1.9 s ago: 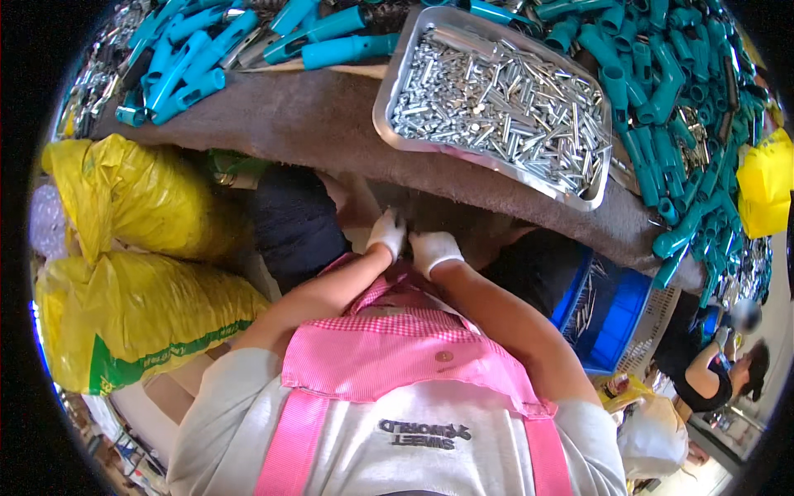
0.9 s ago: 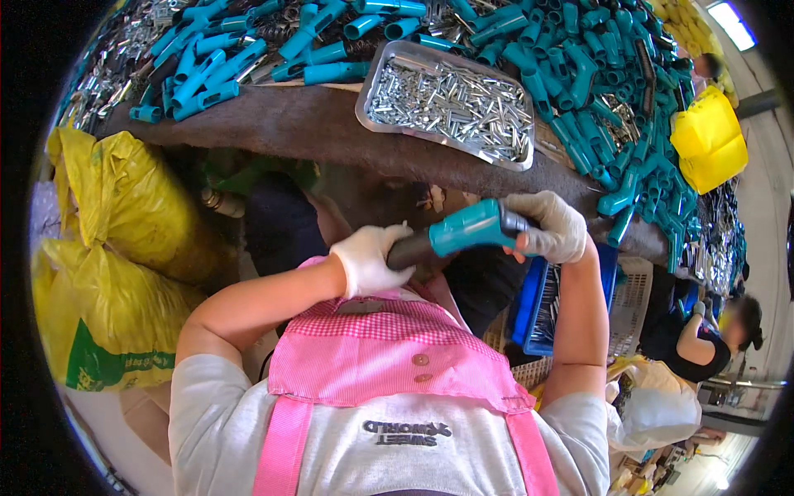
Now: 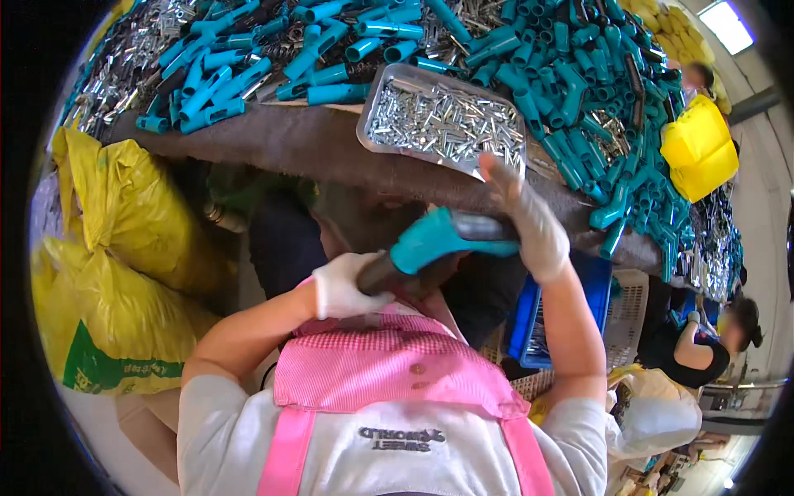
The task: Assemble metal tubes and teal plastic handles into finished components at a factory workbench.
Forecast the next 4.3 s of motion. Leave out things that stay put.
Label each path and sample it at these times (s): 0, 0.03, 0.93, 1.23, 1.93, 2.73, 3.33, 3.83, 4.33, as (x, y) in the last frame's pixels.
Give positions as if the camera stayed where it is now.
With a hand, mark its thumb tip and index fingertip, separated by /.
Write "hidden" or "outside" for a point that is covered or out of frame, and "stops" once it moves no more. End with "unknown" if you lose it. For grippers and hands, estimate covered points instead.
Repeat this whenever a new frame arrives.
teal pistol-grip handle: (444, 236) (452, 259) (524, 288) (487, 217) (524, 186) (552, 141) stops
black plastic sleeve: (376, 273) (390, 286) (430, 275) (411, 228) (445, 137) (471, 109) hidden hidden hidden
slotted metal tube: hidden hidden hidden hidden (319, 116) (372, 143) (398, 138) (405, 134) (395, 125)
teal slotted sleeve: hidden hidden hidden hidden hidden (419, 131) (458, 108) (449, 110) (441, 96)
left hand: (399, 306)/(404, 283) (404, 311)/(410, 286) (419, 296)/(428, 268) (406, 247)/(408, 207) (446, 145)/(434, 123) (459, 119)/(444, 126) (447, 100)/(449, 121) (434, 103)/(419, 127) (407, 105)/(404, 122)
right hand: (512, 196)/(479, 160) (526, 169)/(490, 142) (477, 221)/(417, 184) (493, 249)/(465, 211) (517, 159)/(489, 154) (487, 104)/(482, 87) (496, 85)/(479, 85) (480, 89)/(469, 89) (472, 66)/(458, 68)

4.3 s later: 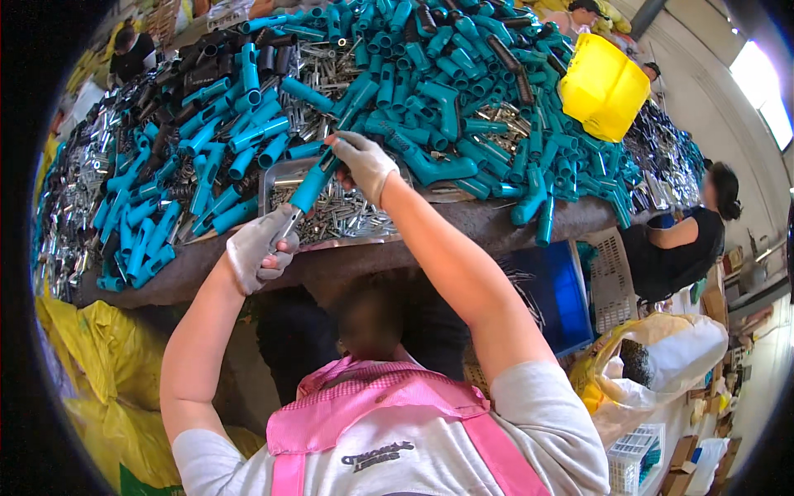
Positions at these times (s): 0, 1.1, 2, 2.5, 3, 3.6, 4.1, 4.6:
slotted metal tube: (289, 226) (315, 243) (312, 253) (306, 242) (307, 243) (272, 260) (310, 262) (316, 263)
teal slotted sleeve: (316, 181) (344, 184) hidden hidden hidden hidden hidden hidden
left hand: (288, 207)/(293, 222) (301, 236)/(326, 238) (308, 228)/(320, 232) (304, 221)/(313, 231) (307, 224)/(317, 208) (288, 223)/(313, 234) (312, 244)/(327, 237) (325, 246)/(340, 230)
right hand: (333, 138)/(326, 143) (345, 140)/(358, 148) (332, 185)/(325, 186) (384, 112)/(381, 111) (343, 180)/(331, 183) (329, 202)/(312, 210) (365, 197)/(353, 199) (360, 211)/(357, 204)

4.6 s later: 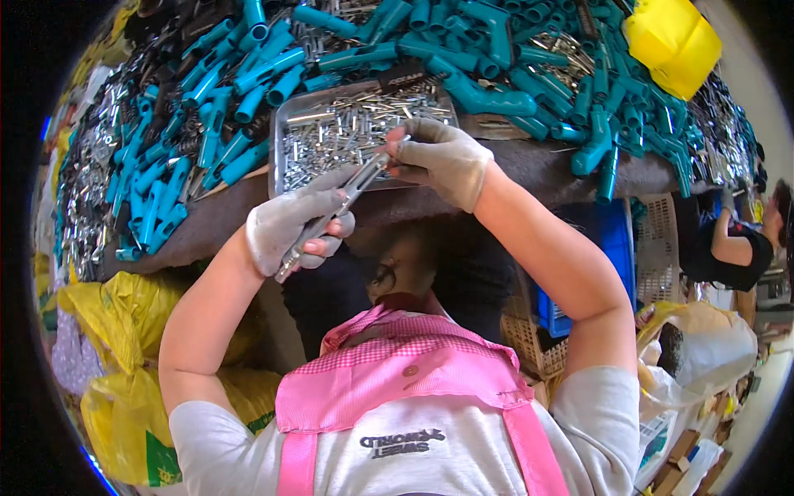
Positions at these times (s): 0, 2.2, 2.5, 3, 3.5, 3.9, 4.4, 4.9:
slotted metal tube: (335, 213) (329, 171) (326, 178) (318, 192) (367, 238) (383, 254) (393, 267) (368, 284)
small metal punch tool: hidden (506, 144) (442, 138) (510, 139) stops
thin metal needle rod: hidden hidden hidden hidden hidden hidden (608, 234) (482, 221)
left hand: (343, 195)/(365, 172) (347, 150)/(362, 141) (337, 160)/(354, 146) (313, 159)/(340, 166) (360, 209)/(381, 202) (383, 232)/(392, 211) (402, 251)/(409, 235) (380, 269)/(398, 253)
right hand: (389, 149)/(387, 140) (503, 143)/(503, 135) (435, 140)/(436, 125) (499, 180)/(517, 161) (553, 289)/(554, 293) (540, 288)/(543, 295) (597, 258)/(597, 252) (511, 220)/(504, 207)

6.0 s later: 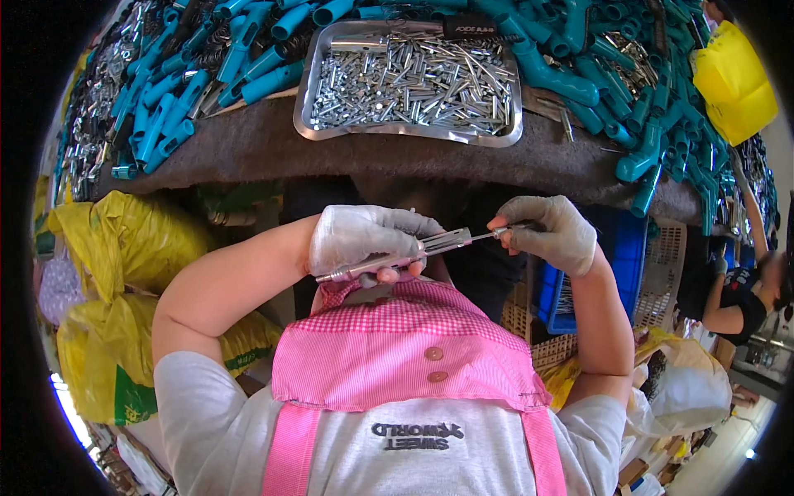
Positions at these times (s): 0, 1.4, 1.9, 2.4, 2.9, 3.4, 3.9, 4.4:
slotted metal tube: (397, 254) (410, 276) (401, 260) (349, 230) (351, 232) (383, 274) (398, 281) (405, 276)
black coil spring: hidden hidden hidden (412, 24) (441, 108) (469, 208) (477, 227) (469, 237)
left hand: (418, 253)/(441, 241) (427, 261)/(446, 256) (411, 244)/(430, 230) (341, 216)/(364, 184) (342, 218)/(376, 194) (379, 262)/(409, 248) (402, 273)/(419, 260) (419, 276)/(421, 269)
right hand: (506, 240)/(492, 228) (466, 243)/(443, 230) (459, 215)/(445, 208) (418, 35)/(416, 11) (522, 102)/(487, 117) (503, 164)/(471, 187) (503, 190)/(466, 215) (483, 219)/(455, 219)

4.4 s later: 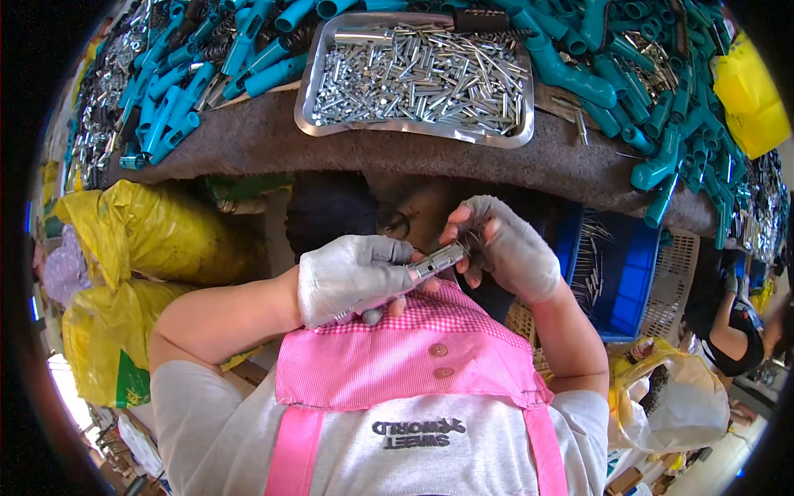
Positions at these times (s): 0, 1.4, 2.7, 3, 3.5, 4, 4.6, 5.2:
slotted metal tube: (403, 278) (404, 269) (414, 270) (418, 281) (376, 291) (395, 279) (417, 291) hidden
teal slotted sleeve: hidden hidden (492, 235) (481, 253) (470, 262) (470, 257) (474, 272) (439, 298)
left hand: (417, 279)/(421, 270) (407, 268)/(406, 257) (409, 275)/(412, 266) (420, 285)/(422, 277) (376, 300)/(410, 275) (394, 285)/(405, 274) (416, 312)/(425, 264) (431, 329)/(427, 273)
right hand: (487, 223)/(458, 221) (446, 242)/(435, 235) (521, 247)/(505, 217) (504, 229)/(490, 235) (493, 235)/(481, 243) (493, 231)/(481, 237) (504, 228)/(491, 255) (465, 255)/(450, 279)

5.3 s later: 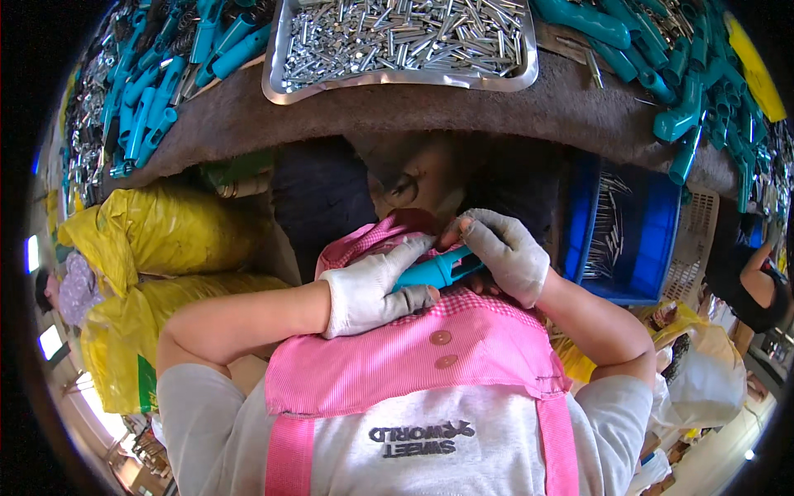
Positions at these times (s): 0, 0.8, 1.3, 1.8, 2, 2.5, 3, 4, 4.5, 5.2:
slotted metal tube: hidden hidden hidden (317, 12) (327, 12) outside outside (248, 21) (269, 30) (261, 29)
teal slotted sleeve: (439, 270) (437, 266) (430, 270) outside outside outside stops
left hand: (436, 300)/(430, 239) (438, 300)/(429, 246) (424, 299)/(429, 249) (345, 36)/outside (330, 39)/(339, 13) outside (237, 3)/(249, 3) (222, 10)/(233, 2) (237, 17)/(245, 10) (245, 21)/(256, 13)
right hand: (464, 218)/(450, 246) (467, 209)/(456, 238) (458, 214)/(444, 239) outside outside outside outside (297, 52)/(318, 22) (315, 54)/(326, 18) (312, 55)/(316, 12)

